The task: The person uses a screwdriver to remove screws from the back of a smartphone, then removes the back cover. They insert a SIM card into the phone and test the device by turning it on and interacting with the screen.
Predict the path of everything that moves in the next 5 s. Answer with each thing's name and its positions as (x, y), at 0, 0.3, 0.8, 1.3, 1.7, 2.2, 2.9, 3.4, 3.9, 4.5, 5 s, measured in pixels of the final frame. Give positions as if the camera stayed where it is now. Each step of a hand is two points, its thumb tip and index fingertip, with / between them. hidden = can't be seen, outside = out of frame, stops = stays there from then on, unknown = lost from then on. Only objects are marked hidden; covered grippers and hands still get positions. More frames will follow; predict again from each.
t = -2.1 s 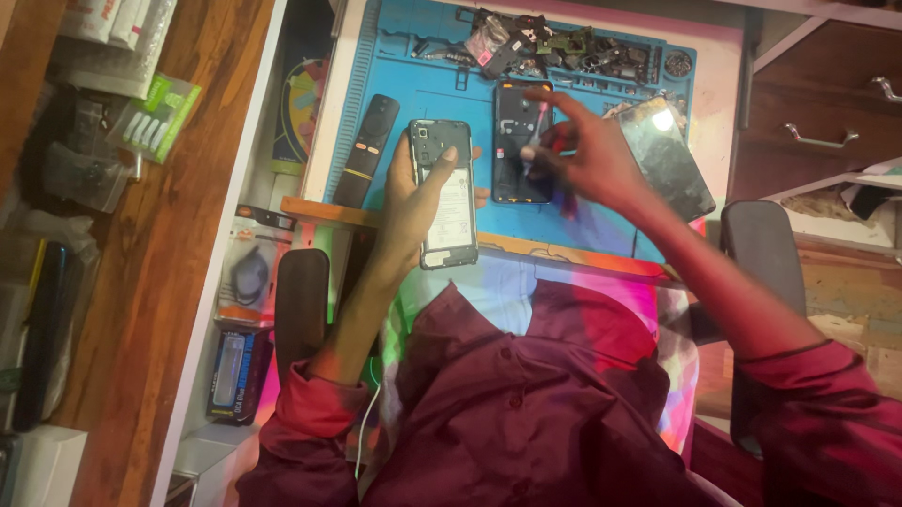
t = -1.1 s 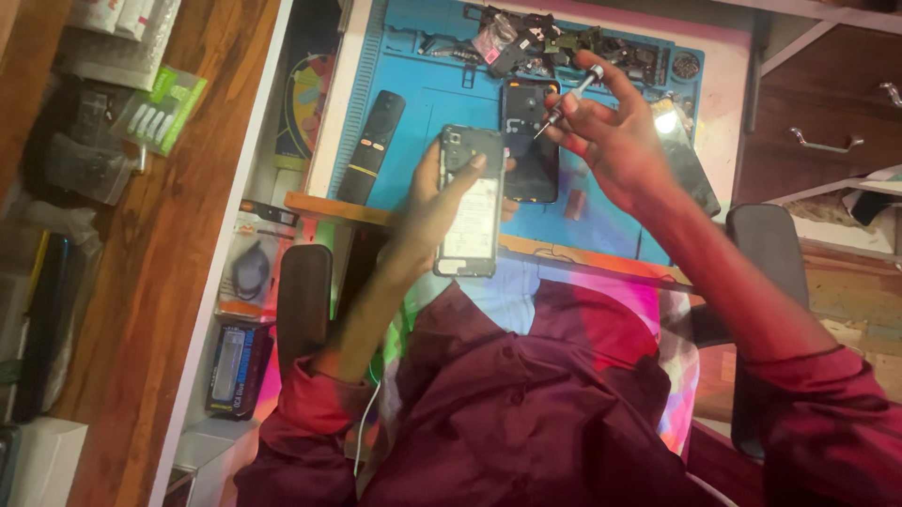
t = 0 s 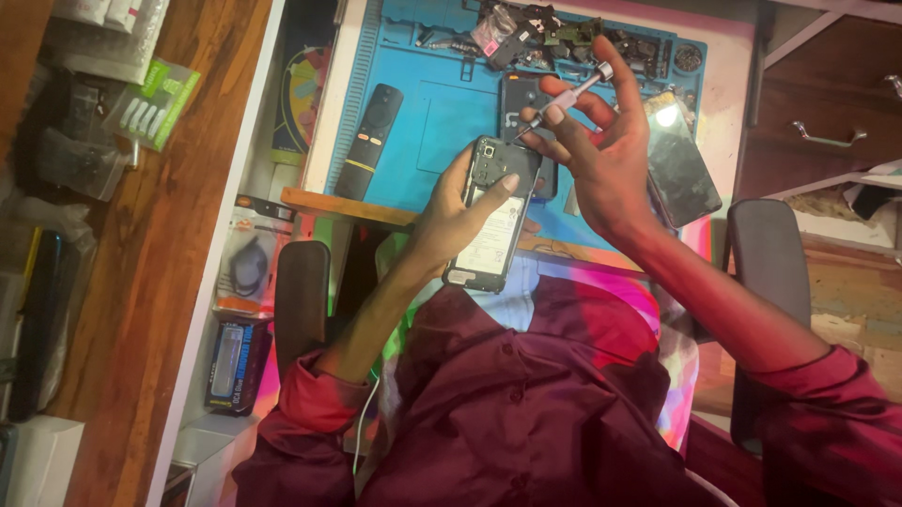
smartphone: (492, 214) (492, 214) (491, 216) (484, 221) (480, 223) (482, 223) (482, 225) (481, 224) (451, 197) (446, 195) (443, 193)
silver precision screwdriver: (564, 101) (565, 101) (562, 108) (516, 136) (516, 128) (520, 123) (505, 120) (511, 116) (560, 144) (581, 123) (559, 126)
phone back cover: (528, 135) (528, 135) (528, 135) (528, 135) (528, 135) (528, 135) (528, 135) (528, 135) (528, 135) (524, 134) (489, 110)
left hand: (514, 177)/(519, 153) (517, 175)/(515, 146) (510, 178)/(512, 155) (508, 181)/(505, 158) (504, 182)/(501, 160) (500, 186)/(495, 166) (506, 194)/(497, 172) (508, 190)/(496, 158) (467, 160)/(456, 138) (460, 157)/(454, 135) (456, 153)/(446, 131)
right hand: (554, 118)/(604, 44) (551, 118)/(609, 42) (540, 131)/(608, 56) (529, 152)/(519, 99) (518, 145)/(513, 90) (517, 143)/(512, 80) (518, 146)/(500, 87) (499, 140)/(528, 69) (534, 157)/(559, 156) (554, 129)/(565, 120) (554, 125)/(552, 103)

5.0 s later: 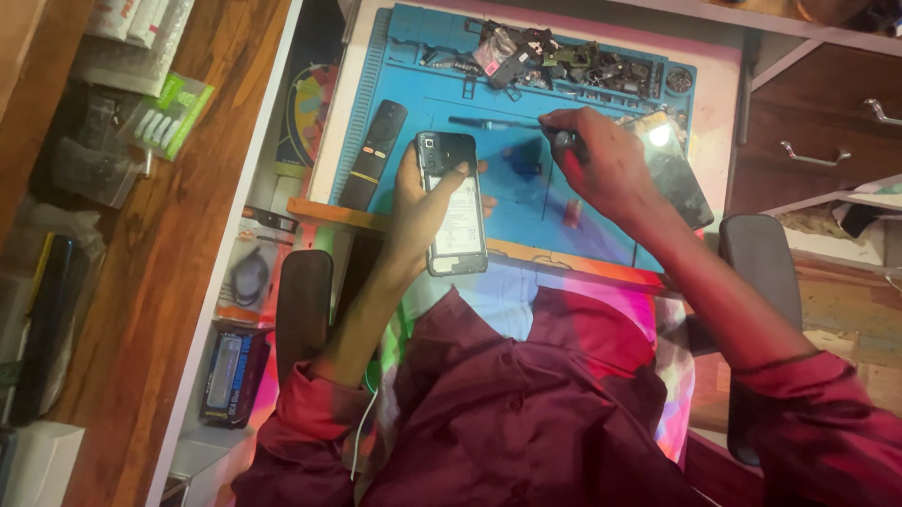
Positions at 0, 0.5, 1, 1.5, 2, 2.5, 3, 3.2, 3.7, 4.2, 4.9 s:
smartphone: (451, 203) (452, 201) (436, 191) (451, 205) (456, 183) (466, 177) (451, 158) (451, 156) (437, 147) (440, 150) (430, 142)
silver precision screwdriver: (564, 141) (586, 122) (546, 170) (497, 231) (501, 223) (527, 194) (520, 193) (521, 193) (526, 199) (542, 184) (579, 140)
phone back cover: (507, 125) (544, 88) (488, 148) (449, 184) (448, 181) hidden hidden hidden hidden hidden hidden
left hand: (465, 165)/(455, 144) (469, 164)/(456, 140) (378, 134)/(418, 94) (414, 148)/(444, 122) (417, 157)/(436, 128) (423, 145)/(428, 126) (396, 138)/(411, 122) (404, 133)/(409, 124) (397, 141)/(385, 113) (396, 150)/(365, 118) (378, 138)/(357, 129)
right hand: (559, 140)/(557, 119) (567, 113)/(588, 93) (520, 168)/(531, 146) (473, 230)/(477, 202) (471, 227)/(472, 198) (493, 204)/(497, 173) (495, 230)/(486, 142) (499, 229)/(490, 143) (495, 202)/(501, 183) (505, 192)/(521, 171) (570, 146)/(578, 131)

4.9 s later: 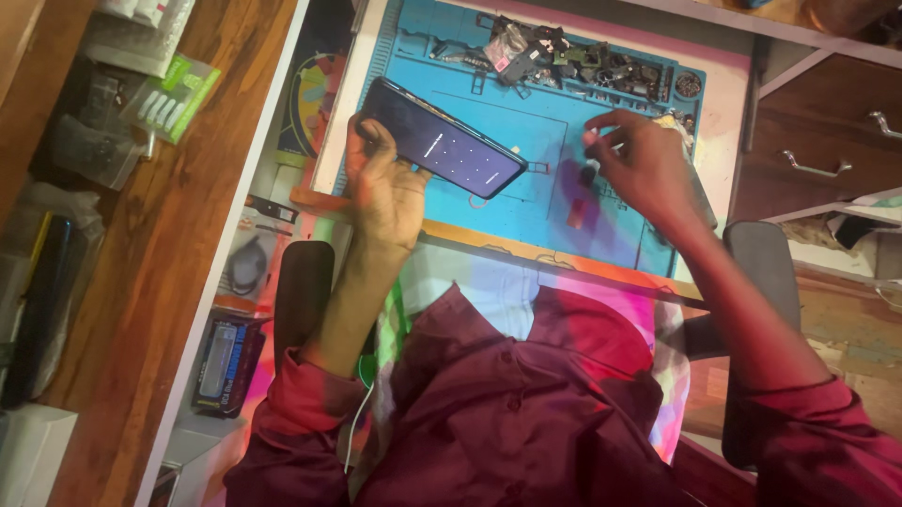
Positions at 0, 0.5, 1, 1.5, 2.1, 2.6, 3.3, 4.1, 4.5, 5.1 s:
smartphone: (443, 138) (471, 156) (485, 148) (497, 156) (502, 174) (514, 179) (493, 175) (497, 201) (487, 175) (493, 179)
silver precision screwdriver: (592, 142) (601, 166) (611, 166) stops
left hand: (391, 132)/(370, 122) (419, 148)/(404, 113) (424, 133)/(408, 96) (433, 145)/(430, 126) (460, 166)/(471, 147) (480, 193)/(467, 114) (468, 168)/(449, 157) (503, 202)/(485, 188) (456, 177)/(426, 163) (483, 202)/(452, 188)
right hand: (583, 148)/(591, 133) (567, 160)/(572, 139) (521, 196)/(531, 176) (537, 183)/(534, 144) (527, 200)/(527, 169) (549, 163)/(524, 196) (526, 210)/(517, 170) (515, 212)/(512, 184) (559, 182)/(539, 157) (535, 190)/(532, 160)

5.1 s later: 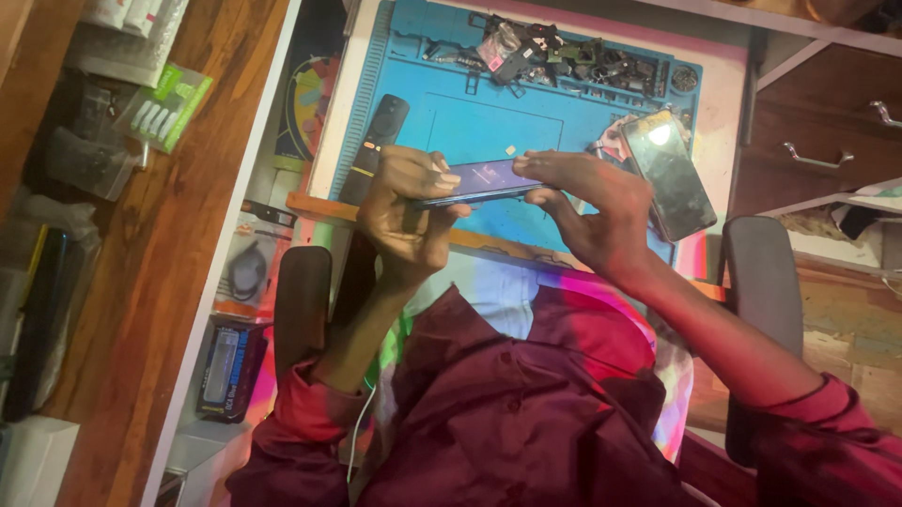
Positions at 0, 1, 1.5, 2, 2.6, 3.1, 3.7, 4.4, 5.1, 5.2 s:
smartphone: (482, 182) (490, 182) (521, 165) (483, 140) (465, 125) (441, 152) (503, 215) (523, 251) (447, 232) (449, 232)
phone back cover: hidden hidden (521, 165) (483, 140) (465, 125) hidden hidden hidden hidden hidden
left hand: (472, 205)/(441, 192) (465, 182)/(485, 163) (491, 185)/(487, 164) (468, 165)/(473, 155) (457, 161)/(458, 151) (463, 191)/(447, 155) (482, 197)/(487, 185) (482, 197)/(489, 181) (415, 140)/(449, 168) (426, 141)/(456, 170)
right hand: (524, 191)/(520, 161) (558, 187)/(533, 164) (578, 160)/(570, 132) (508, 217)/(513, 230) (520, 195)/(500, 189) (518, 210)/(518, 181) (555, 152)/(520, 191) (520, 203)/(503, 230) (541, 178)/(546, 163) (543, 175)/(549, 164)

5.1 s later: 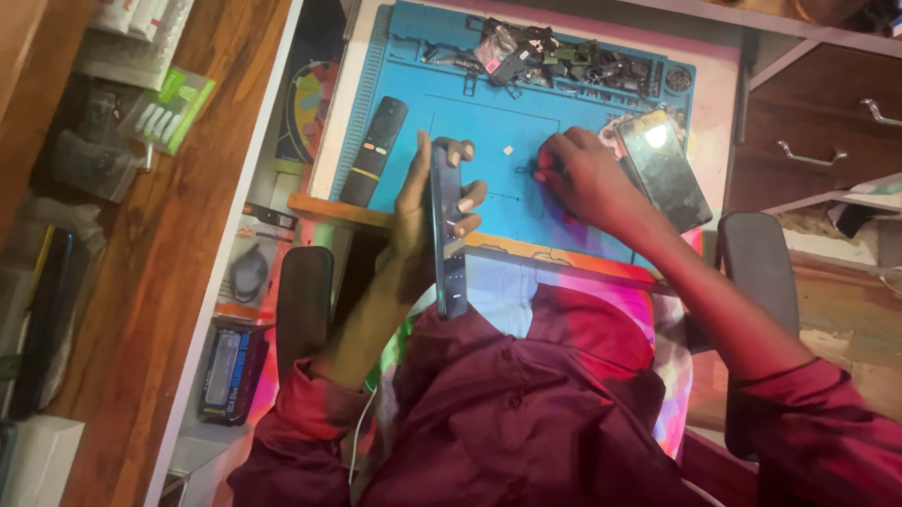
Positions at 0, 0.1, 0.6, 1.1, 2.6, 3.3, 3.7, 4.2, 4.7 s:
smartphone: (448, 230) (450, 230) (449, 262) (456, 267) (450, 277) (452, 279) stops
SIM tray: (528, 169) (530, 170) (507, 164) (505, 176) (517, 194) (524, 203) (518, 191) stops
small white SIM card: (507, 149) (507, 149) (507, 149) (507, 149) (522, 174) (519, 186) (517, 180) (533, 148) (534, 155)
left hand: (416, 138)/(450, 166) (427, 139)/(457, 168) (476, 163)/(514, 194) (488, 169)/(503, 201) (510, 191)/(518, 212) (517, 203)/(529, 210) (522, 211)/(521, 218) (517, 198)/(512, 212) (521, 202)/(512, 218)
right hand: (542, 177)/(547, 161) (544, 173)/(550, 162) (532, 176)/(528, 164) (540, 158)/(539, 130) (528, 179)/(529, 167) (530, 183)/(513, 179) (530, 181)/(514, 171) (540, 149)/(530, 144) (542, 157)/(523, 142)

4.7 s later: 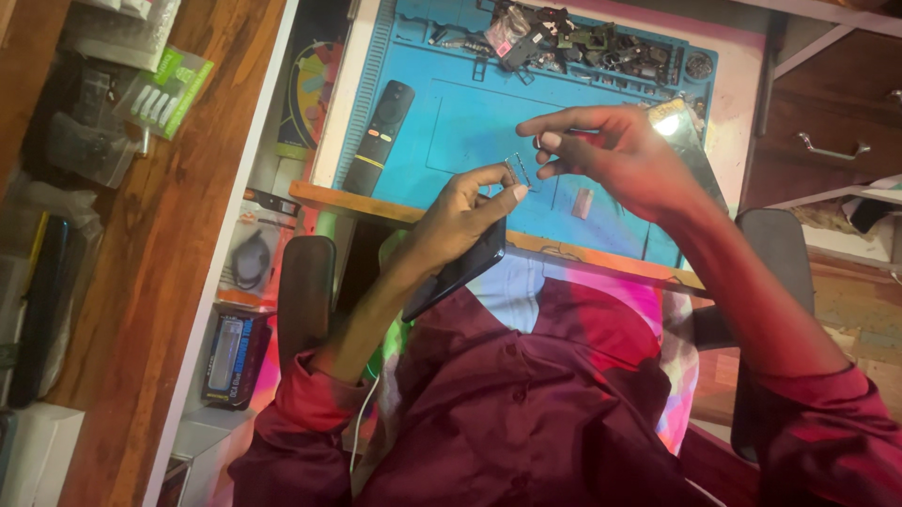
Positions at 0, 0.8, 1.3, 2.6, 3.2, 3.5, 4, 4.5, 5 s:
smartphone: (457, 266) (456, 265) (456, 264) (457, 271) (456, 269) (449, 242) (423, 240) (417, 252) (468, 178)
SIM tray: (519, 173) (519, 174) (517, 173) (529, 195) (533, 189) (546, 172) (462, 325) (465, 318) (493, 219)
small white SIM card: (537, 142) (533, 146) (521, 148) (523, 182) (526, 177) (497, 228) (449, 317) (458, 305) hidden
left hand: (522, 192)/(513, 208) (523, 195)/(513, 212) (522, 192)/(511, 209) (530, 213)/(530, 219) (530, 206)/(527, 216) (470, 137)/(475, 180) (362, 160)/(405, 195) (291, 218)/(368, 229) (376, 173)/(426, 190)
right hand: (545, 145)/(526, 129) (543, 148)/(533, 141) (539, 151)/(527, 139) (535, 187)/(531, 175) (532, 174)/(533, 172) (548, 151)/(543, 156) (459, 315)/(453, 324) (474, 296)/(454, 307) (501, 216)/(494, 214)

